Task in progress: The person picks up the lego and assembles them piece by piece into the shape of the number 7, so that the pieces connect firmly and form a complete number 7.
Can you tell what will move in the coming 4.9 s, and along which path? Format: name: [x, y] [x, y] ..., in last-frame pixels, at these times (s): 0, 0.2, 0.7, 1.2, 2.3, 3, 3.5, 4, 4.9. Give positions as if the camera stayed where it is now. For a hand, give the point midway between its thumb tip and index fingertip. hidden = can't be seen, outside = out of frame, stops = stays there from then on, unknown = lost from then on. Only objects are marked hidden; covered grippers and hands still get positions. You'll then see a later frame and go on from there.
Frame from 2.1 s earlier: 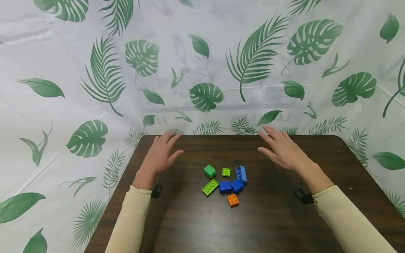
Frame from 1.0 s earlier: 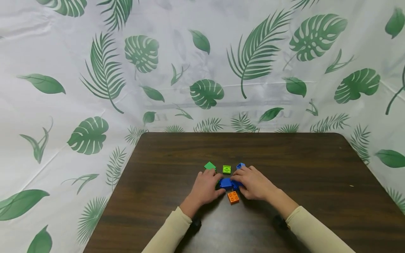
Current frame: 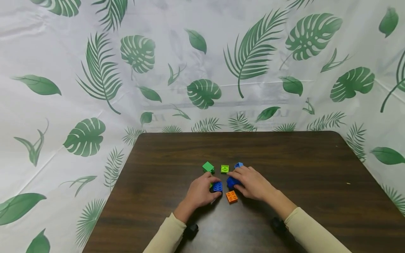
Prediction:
dark blue square brick: [232, 183] [232, 181] [224, 178] [221, 180] stops
right hand: [232, 181] [232, 180] [226, 178] [223, 181] [224, 183] [223, 183] [222, 183] [219, 184] [211, 167]

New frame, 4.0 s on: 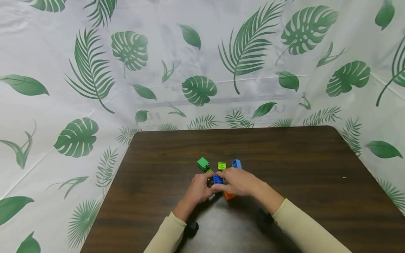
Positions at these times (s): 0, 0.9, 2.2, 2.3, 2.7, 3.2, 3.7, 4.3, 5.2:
green square brick: [203, 164] [203, 165] [215, 160] [215, 159] [215, 169] [217, 175] stops
right hand: [216, 182] [208, 165] [215, 159] [217, 160] [214, 168] [218, 176] [219, 178] [218, 178] [222, 174]

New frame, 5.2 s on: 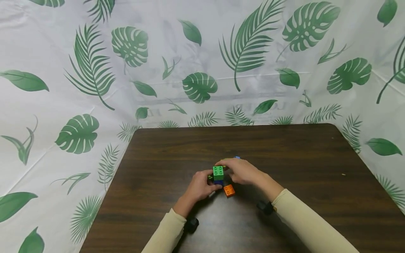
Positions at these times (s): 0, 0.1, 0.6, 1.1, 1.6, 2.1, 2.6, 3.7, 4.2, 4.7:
long lime green plate: [210, 177] [210, 177] [210, 177] [210, 177] [212, 160] [216, 162] [219, 157] [217, 164] [215, 169] [215, 170]

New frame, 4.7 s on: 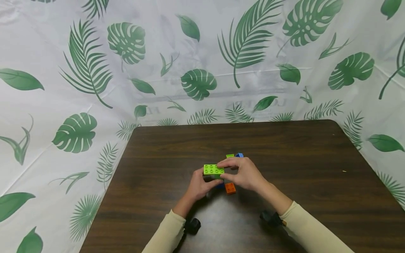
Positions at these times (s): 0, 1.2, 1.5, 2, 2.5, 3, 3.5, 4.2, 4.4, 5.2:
small lime green square plate: [230, 156] [230, 156] [230, 156] [230, 156] [230, 158] [230, 163] [238, 169] [214, 195] [213, 194] [198, 165]
long light blue brick: [240, 155] [240, 155] [240, 155] [240, 155] [240, 155] [240, 155] [240, 155] [240, 155] [240, 155] [244, 168]
left hand: [222, 175] [225, 165] [224, 164] [225, 166] [226, 167] [215, 167] [199, 187] [220, 195] [217, 193] [199, 163]
right hand: [220, 172] [222, 165] [225, 161] [236, 171] [232, 160] [233, 164] [239, 167] [221, 196] [222, 195] [252, 166]

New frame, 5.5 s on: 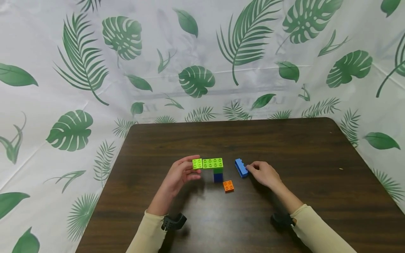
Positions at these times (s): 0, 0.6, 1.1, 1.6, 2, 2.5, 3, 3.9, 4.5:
long light blue brick: [241, 167] [239, 167] [238, 162] [213, 154] [199, 160] [200, 161] [202, 161] stops
right hand: [250, 166] [245, 169] [244, 164] [220, 157] [206, 162] [206, 155] stops

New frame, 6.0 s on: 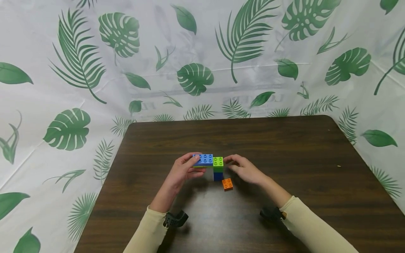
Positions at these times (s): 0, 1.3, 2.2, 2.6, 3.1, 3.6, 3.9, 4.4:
dark blue square brick: [218, 179] [218, 179] [218, 179] [218, 179] [218, 179] [219, 178] [220, 178] [226, 182]
green square brick: [218, 169] [218, 169] [218, 169] [218, 169] [218, 169] [219, 168] [220, 167] [225, 164]
small lime green square plate: [199, 167] [199, 168] [199, 167] [199, 167] [199, 167] [199, 166] [200, 165] [206, 159]
long light blue brick: [203, 160] [203, 161] [204, 160] [203, 160] [204, 160] [205, 158] [206, 157] [210, 152]
orange square brick: [227, 184] [224, 181] [219, 158] [219, 159] [218, 159] [220, 157] [221, 156] [225, 150]
right hand: [228, 163] [227, 181] [221, 160] [221, 161] [220, 161] [221, 159] [223, 157] [229, 151]

